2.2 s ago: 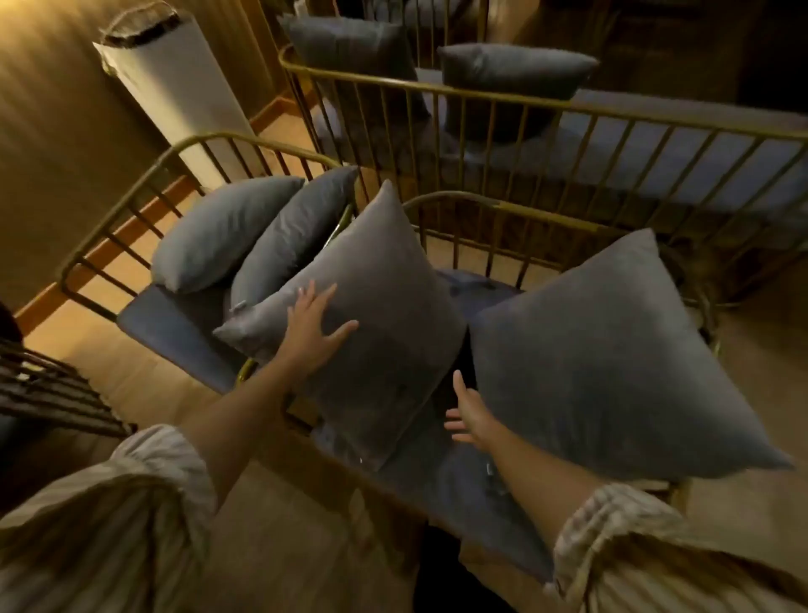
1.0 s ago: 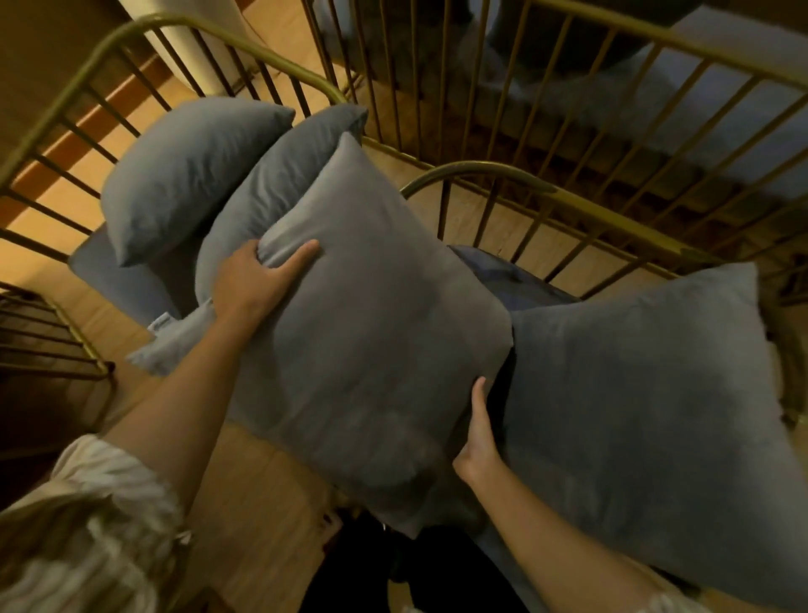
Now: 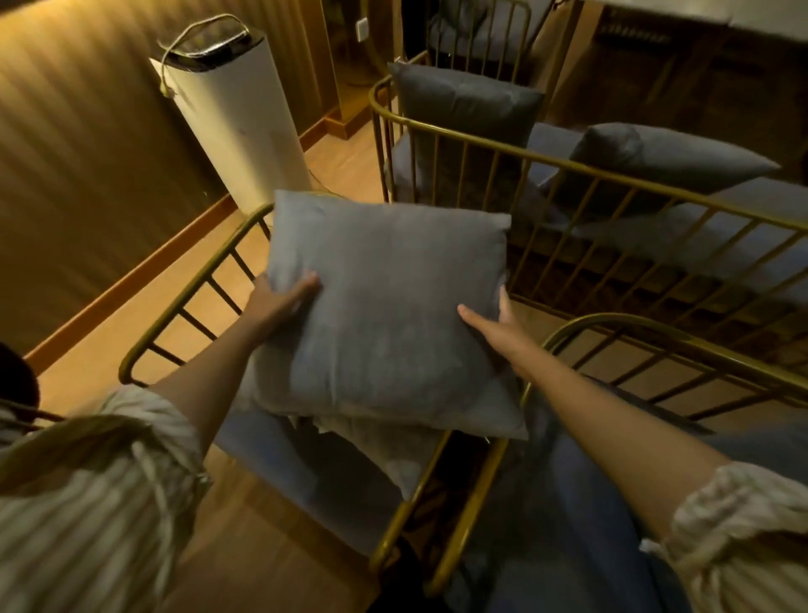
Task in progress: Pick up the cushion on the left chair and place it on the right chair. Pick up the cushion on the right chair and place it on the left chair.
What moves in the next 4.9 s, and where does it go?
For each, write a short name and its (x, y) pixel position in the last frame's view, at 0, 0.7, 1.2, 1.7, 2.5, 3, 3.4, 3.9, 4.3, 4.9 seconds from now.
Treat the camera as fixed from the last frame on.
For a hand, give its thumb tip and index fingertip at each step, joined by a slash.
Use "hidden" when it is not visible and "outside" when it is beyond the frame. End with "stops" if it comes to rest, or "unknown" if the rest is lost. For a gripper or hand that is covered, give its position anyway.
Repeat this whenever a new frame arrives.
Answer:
gray square cushion: (764, 449) (764, 449) (764, 449) outside (752, 587) (667, 588) (647, 581) (648, 583) stops
left hand: (317, 272)/(270, 275) (464, 302)/(450, 278) (617, 498)/(601, 474) (685, 550)/(665, 573) (634, 495)/(591, 495) (592, 519)/(545, 507) (575, 525)/(534, 519) (611, 538)/(565, 499) (545, 420)/(533, 390) (303, 300)/(277, 310)
right hand: (456, 301)/(495, 281) (580, 423)/(588, 413) outside outside outside outside outside outside (647, 464)/(651, 438) (453, 281)/(477, 297)

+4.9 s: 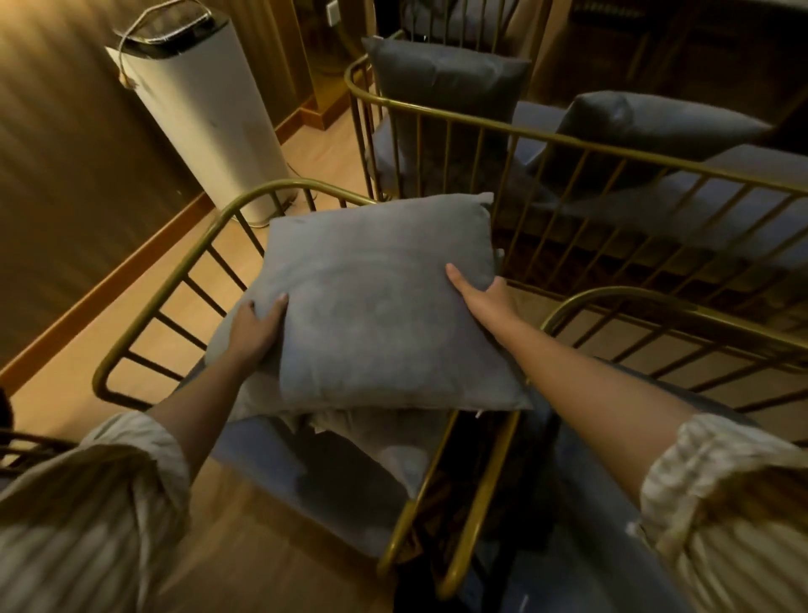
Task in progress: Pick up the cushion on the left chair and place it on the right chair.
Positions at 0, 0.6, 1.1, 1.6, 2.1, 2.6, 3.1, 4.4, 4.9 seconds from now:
gray square cushion: (376, 310) (408, 294) (655, 281) (741, 335) (685, 367) (701, 377) stops
gray square cushion: hidden hidden (316, 294) (316, 294) (316, 294) (316, 294) (316, 294) (325, 333) (391, 351)
left hand: (288, 292)/(260, 305) (282, 218)/(316, 233) (596, 158)/(560, 193) (775, 260)/(694, 249) (720, 296)/(647, 282) (617, 326)/(575, 316) (355, 404)/(336, 408) (265, 328)/(235, 322) (270, 300)/(282, 329)
right hand: (449, 259)/(474, 278) (513, 260)/(526, 272) outside outside outside (772, 406)/(763, 413) (545, 373)/(539, 378) (333, 319)/(375, 314) (410, 330)/(446, 307)

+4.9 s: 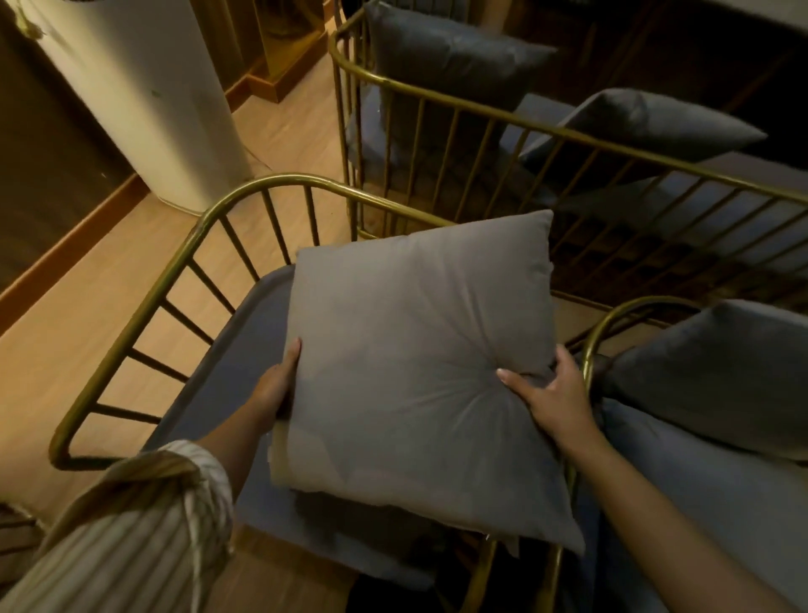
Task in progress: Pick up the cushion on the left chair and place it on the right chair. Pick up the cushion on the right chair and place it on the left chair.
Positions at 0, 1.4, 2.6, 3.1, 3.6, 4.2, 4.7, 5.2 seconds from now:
gray square cushion: (423, 373) (757, 560) (722, 521) stops
gray square cushion: (479, 383) (479, 383) (479, 383) (446, 378) (444, 377) (388, 410) (324, 433) (335, 406)
left hand: (302, 335)/(304, 363) outside/(694, 496) (456, 459)/(402, 431) (372, 396)/(346, 395) (374, 337)/(368, 362) (312, 360)/(302, 380) (254, 391)/(232, 393) (374, 409)/(334, 378)
right hand: (497, 371)/(527, 340) outside (638, 454)/(647, 403) (477, 377)/(524, 384) (483, 374)/(522, 387) (444, 417)/(469, 413) (373, 468)/(413, 430) (460, 446)/(479, 411)

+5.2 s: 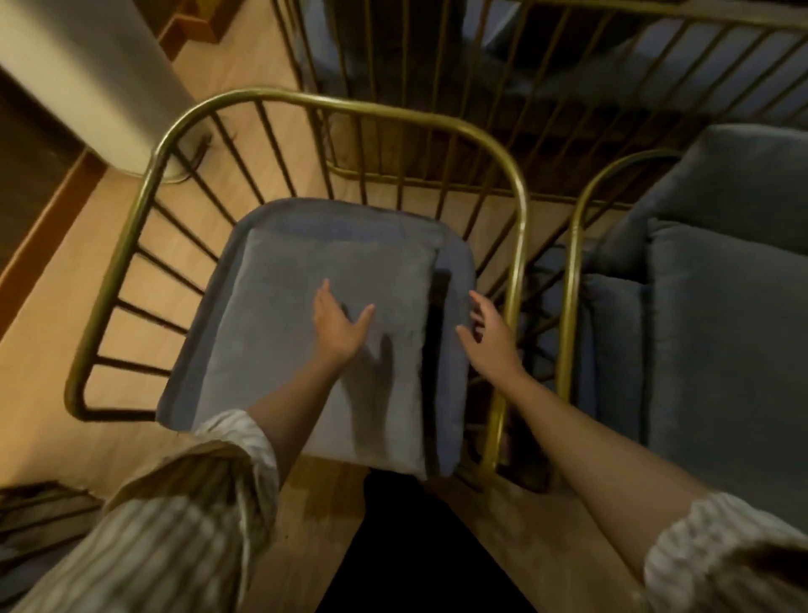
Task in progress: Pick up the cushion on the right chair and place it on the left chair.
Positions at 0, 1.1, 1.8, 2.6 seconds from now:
gray square cushion: (732, 354) (713, 391) (661, 333) (355, 120)
left hand: (368, 309)/(324, 289) (791, 319)/(693, 292) (678, 215)/(623, 228) outside
right hand: (458, 326)/(472, 293) outside outside (486, 46)/(500, 88)

